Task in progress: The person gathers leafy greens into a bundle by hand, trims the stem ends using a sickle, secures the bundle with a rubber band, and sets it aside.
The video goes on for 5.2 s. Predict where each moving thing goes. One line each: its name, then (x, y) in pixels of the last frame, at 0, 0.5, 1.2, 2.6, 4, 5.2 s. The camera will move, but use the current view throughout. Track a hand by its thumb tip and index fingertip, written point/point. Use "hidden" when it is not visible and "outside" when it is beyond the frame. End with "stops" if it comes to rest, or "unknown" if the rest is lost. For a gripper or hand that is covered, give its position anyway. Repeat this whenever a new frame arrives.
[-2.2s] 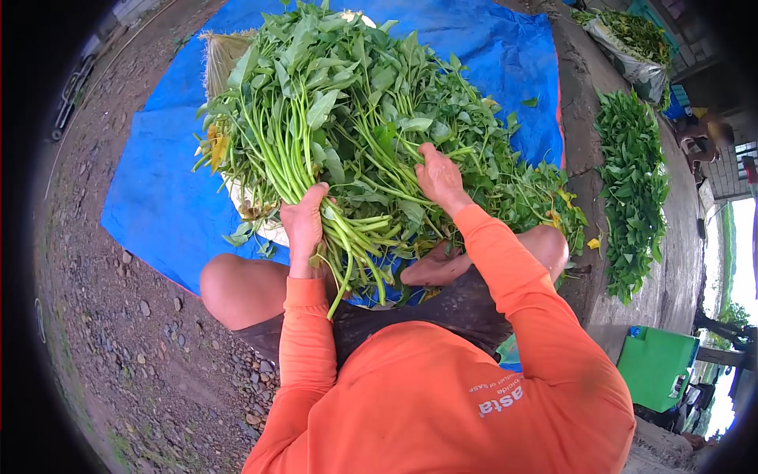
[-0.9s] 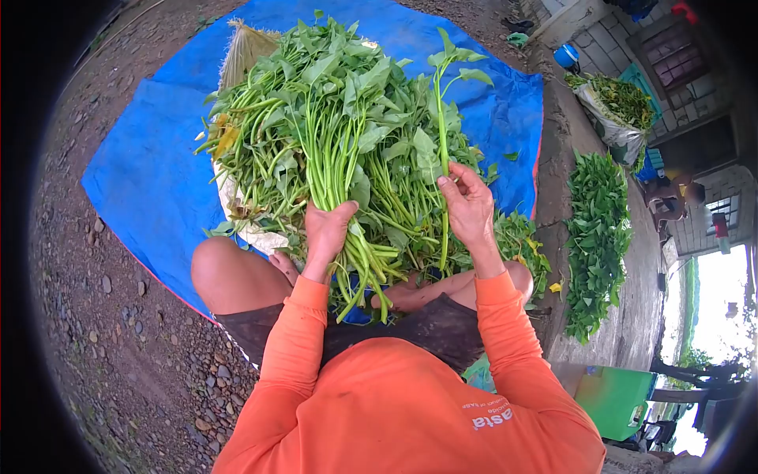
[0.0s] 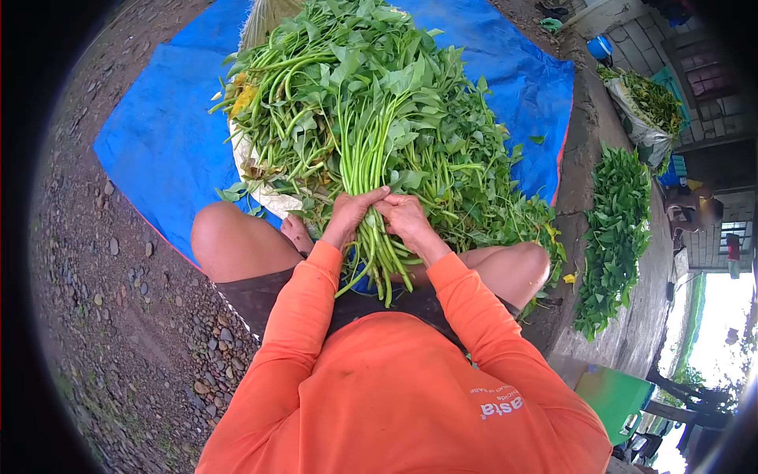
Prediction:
bundle of leafy greens: (365, 154) (391, 157) (386, 141) (374, 147) (302, 114) (329, 124)
plucked green leaf: hidden hidden hidden (374, 287) (510, 237) hidden
left hand: (386, 190)/(382, 194) (400, 202)/(396, 195) (395, 192)/(391, 188) (389, 183)/(388, 184) (323, 129)/(324, 136) (349, 159)/(351, 166)
right hand: (375, 202)/(368, 204) (434, 80)/(424, 89) (408, 166)/(412, 163) (391, 289)/(394, 282) (525, 227)/(525, 214) (520, 140)/(516, 141)

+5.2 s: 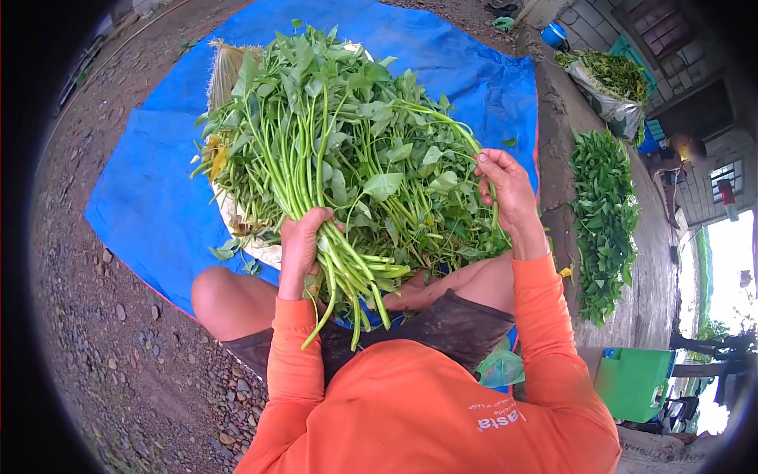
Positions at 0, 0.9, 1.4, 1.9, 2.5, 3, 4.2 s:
bundle of leafy greens: (300, 178) (342, 203) (333, 198) (278, 195) (277, 192) (274, 193) (302, 192)
leafy green stem: (467, 137) (358, 199) hidden hidden hidden hidden hidden
leafy green stem: hidden hidden hidden hidden (391, 179) (413, 177) (338, 185)
left hand: (323, 208)/(327, 213) (360, 226)/(368, 228) (357, 236)/(350, 222) (311, 227)/(306, 224) (308, 220)/(304, 219) (311, 219)/(305, 217) (337, 221)/(331, 217)
right hand: (479, 156)/(477, 157) (373, 237)/(373, 236) (369, 204)/(374, 203) (390, 120)/(389, 121) (412, 209)/(411, 206) (457, 194)/(444, 190) (369, 229)/(365, 229)

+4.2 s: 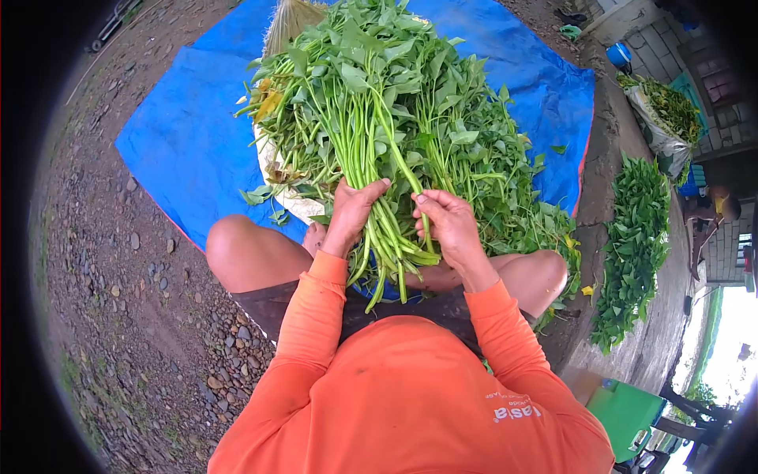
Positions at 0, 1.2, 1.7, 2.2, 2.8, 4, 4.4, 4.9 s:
bundle of leafy greens: (355, 148) (368, 153) (374, 157) (375, 156) (372, 147) (344, 133) (336, 136) (345, 131)
leafy green stem: hidden hidden hidden hidden hidden hidden (484, 133) (542, 88)
left hand: (386, 184)/(380, 180) (392, 181)/(389, 176) (392, 189)/(387, 190) (385, 187)/(385, 189) (381, 176)/(390, 184) (366, 160)/(365, 166) (362, 166)/(362, 168) (370, 175)/(360, 162)
right hand: (419, 198)/(414, 198) (406, 206)/(401, 211) (440, 194)/(436, 188) (433, 214)/(429, 204) (490, 236)/(483, 227) (456, 183)/(457, 181) (497, 156)/(495, 154) (554, 130)/(548, 122)

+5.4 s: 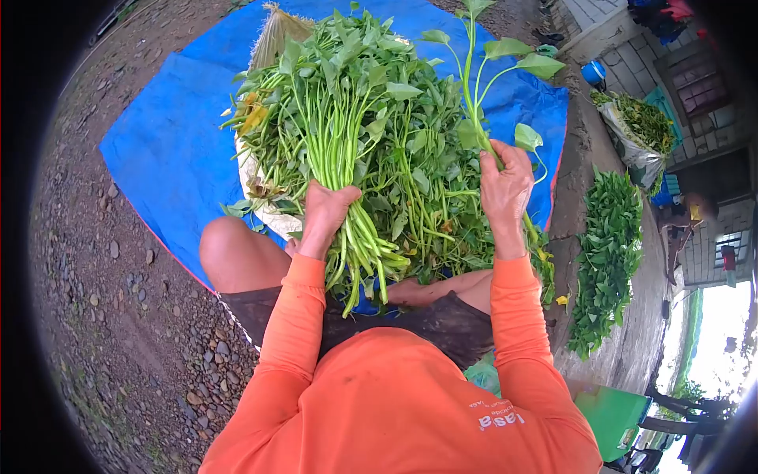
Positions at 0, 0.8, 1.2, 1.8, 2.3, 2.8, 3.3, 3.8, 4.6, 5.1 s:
bundle of leafy greens: (333, 154) (361, 177) (367, 171) (342, 157) (325, 155) (334, 154) (339, 155) (346, 165) (338, 175) (324, 162)
leafy green stem: hidden hidden hidden hidden (405, 161) (481, 135) (479, 120) (370, 152) hidden hidden
left hand: (355, 193)/(346, 187) (376, 202)/(369, 200) (389, 215)/(382, 201) (371, 185)/(363, 177) (353, 184)/(348, 184) (361, 191)/(354, 185) (367, 193)/(362, 189) (370, 193)/(367, 190) (364, 204)/(362, 203) (351, 195)/(347, 195)
right hand: (487, 155)/(493, 144) (384, 220)/(378, 230) (403, 157)/(401, 158) (361, 253)/(389, 210) (415, 191)/(418, 186) (484, 158)/(481, 154) (487, 150)/(488, 141) (379, 179)/(380, 171) (369, 226)/(363, 215) (408, 195)/(413, 190)

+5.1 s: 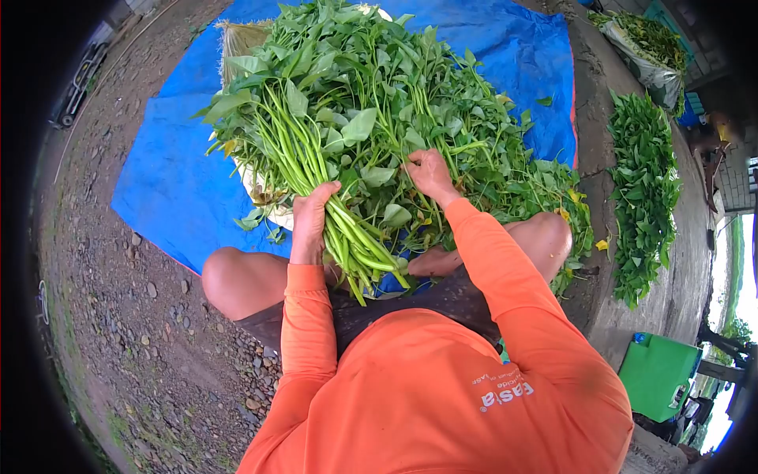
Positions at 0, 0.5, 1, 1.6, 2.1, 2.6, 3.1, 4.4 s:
bundle of leafy greens: (298, 160) (312, 155) (324, 152) (341, 162) (316, 152) (342, 167) (322, 149) (332, 144)
leafy green stem: (393, 136) (466, 96) (420, 50) hidden hidden hidden hidden hidden
left hand: (336, 185)/(333, 185) (344, 179)/(343, 179) (359, 179)/(354, 173) (372, 185)/(369, 184) (350, 173)/(352, 174) (371, 191)/(362, 185) (353, 176)/(352, 177) (351, 137)/(352, 143)
right hand: (407, 164)/(413, 157) (466, 128)/(463, 124) (416, 102)/(421, 88) (373, 204)/(375, 209) (389, 232)/(390, 220) (372, 218)/(370, 212) (397, 243)/(398, 244) (434, 274)/(433, 254)

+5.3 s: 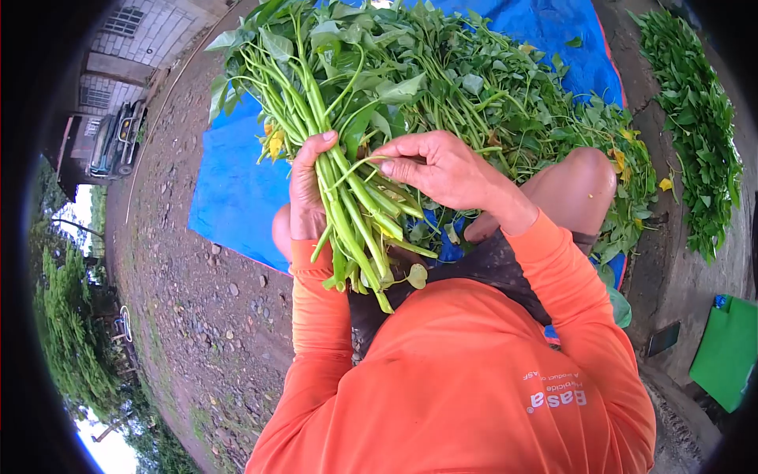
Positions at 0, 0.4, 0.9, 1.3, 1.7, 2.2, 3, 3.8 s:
bundle of leafy greens: (310, 124) (307, 123) (293, 105) (294, 30) (502, 90) (524, 125) (505, 218) (443, 247)
leaf with thin stalk: (361, 162) (475, 262) (610, 107) hidden hidden hidden hidden hidden
left hand: (328, 132)/(351, 129) (331, 130)/(344, 133) (317, 118)/(322, 119) (289, 88)/(286, 61) (432, 86)/(473, 55) (458, 123)/(504, 91) (426, 228)/(439, 207) (436, 280)/(425, 244)
right hand: (384, 170)/(373, 163) (399, 208)/(384, 203) (670, 133)/(675, 133) (583, 250)/(581, 248) (541, 243)/(543, 232) (532, 253)/(529, 241) (446, 219)/(455, 212) (472, 240)/(470, 220)

